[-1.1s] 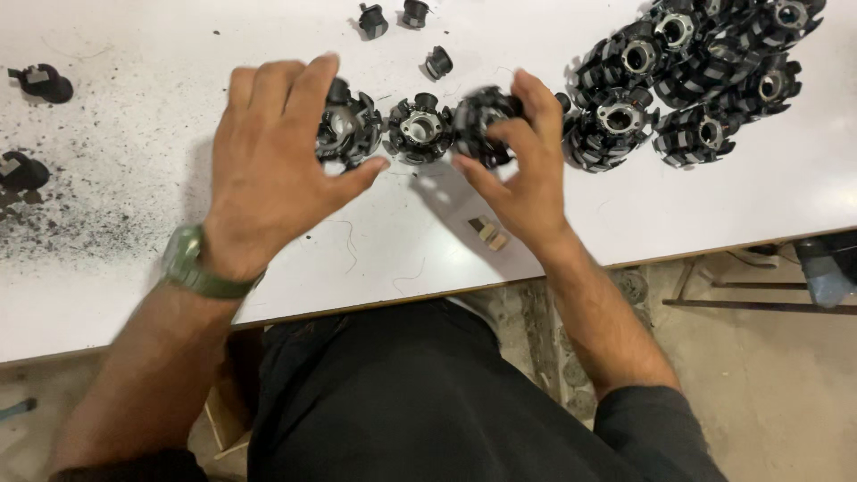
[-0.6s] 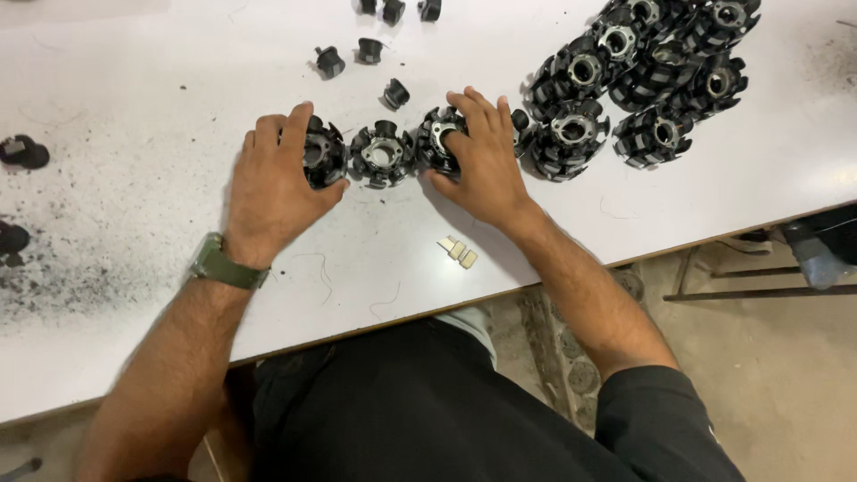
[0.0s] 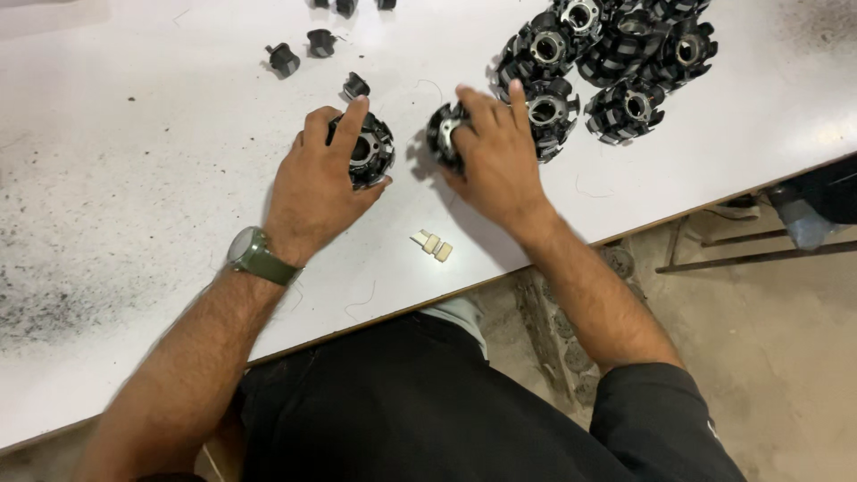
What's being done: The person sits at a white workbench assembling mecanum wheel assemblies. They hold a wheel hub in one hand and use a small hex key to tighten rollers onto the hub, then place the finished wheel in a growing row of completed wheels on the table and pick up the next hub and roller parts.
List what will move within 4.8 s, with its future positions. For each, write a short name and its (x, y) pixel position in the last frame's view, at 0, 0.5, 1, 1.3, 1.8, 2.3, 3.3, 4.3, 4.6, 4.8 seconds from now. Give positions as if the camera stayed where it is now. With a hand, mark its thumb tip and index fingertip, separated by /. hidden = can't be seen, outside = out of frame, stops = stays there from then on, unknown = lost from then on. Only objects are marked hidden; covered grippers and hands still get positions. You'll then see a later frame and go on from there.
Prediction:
black stator core with metal hub: (359, 147) (492, 92) (566, 18) outside stops
black stator core with metal hub: (458, 138) (601, 169) (652, 99) (661, 57) stops
stack of black stator cores: (544, 115) (544, 115) (611, 48) (631, 7) stops
stack of black stator cores: (625, 112) (625, 112) (664, 45) (692, 6) (692, 6) hidden hidden hidden hidden hidden
stack of black stator cores: (683, 54) (683, 54) (712, 14) outside outside hidden hidden hidden hidden hidden
stack of black stator cores: (538, 52) (538, 52) outside outside outside hidden hidden hidden hidden hidden
small blade with taped handle: (433, 244) (433, 244) (433, 244) (433, 244) (398, 271) outside (308, 261) (391, 241) (391, 237) (369, 257)
small black plastic bobbin: outside outside outside outside outside outside outside outside (276, 262) (323, 278)
small black plastic bobbin: hidden hidden hidden hidden hidden hidden outside (292, 224) stops
left hand: (384, 190)/(359, 104) (512, 174)/(491, 50) (578, 98)/outside (535, 108)/(540, 64) (385, 282)/(386, 267) outside outside (228, 230)/(208, 215) (299, 270)/(275, 253) (337, 289)/(315, 270)
right hand: (442, 166)/(459, 142) (552, 181)/(636, 137) (595, 104)/(704, 27) (633, 71)/(743, 8) (468, 198)/(508, 123) outside/(141, 438) (310, 270)/(305, 250) (390, 246)/(395, 234) (397, 252)/(386, 243) (378, 295)/(364, 271)

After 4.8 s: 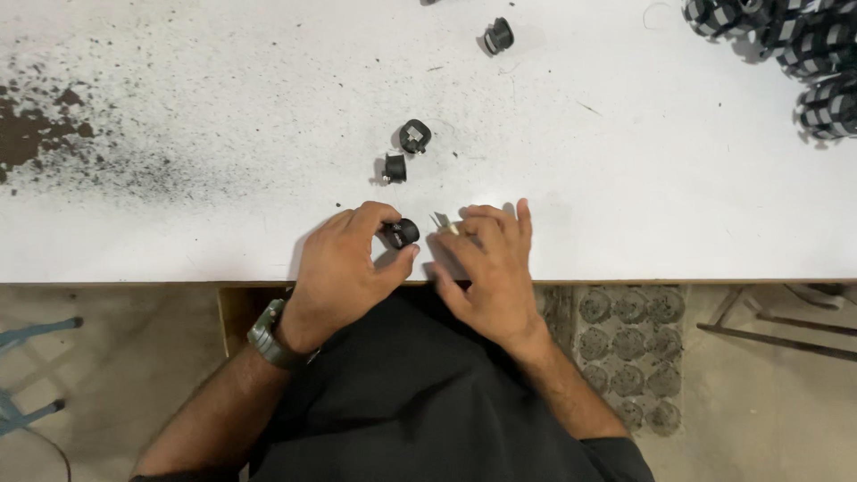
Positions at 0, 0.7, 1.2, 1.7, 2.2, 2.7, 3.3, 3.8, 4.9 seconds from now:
small blade with taped handle: (447, 226) (447, 232) (463, 234) (435, 269) (429, 278) (430, 285) (422, 278) (442, 223) (432, 235)
small black plastic bobbin: (400, 233) (421, 242) (417, 240) (417, 240) (415, 242) (412, 243) (410, 243) (415, 240) (408, 258)
left hand: (409, 249)/(394, 222) (417, 264)/(417, 244) (403, 307)/(390, 265) (401, 261)/(400, 248) (401, 259)/(401, 254) (395, 258)/(393, 258) (391, 260)/(395, 254) (394, 254)/(387, 213) (382, 265)/(377, 259)
right hand: (443, 267)/(440, 239) (421, 267)/(434, 244) (445, 265)/(450, 243) (428, 268)/(433, 259) (421, 271)/(426, 264) (420, 276)/(425, 274) (420, 274)/(417, 272) (412, 262)/(428, 230) (408, 278)/(420, 249)

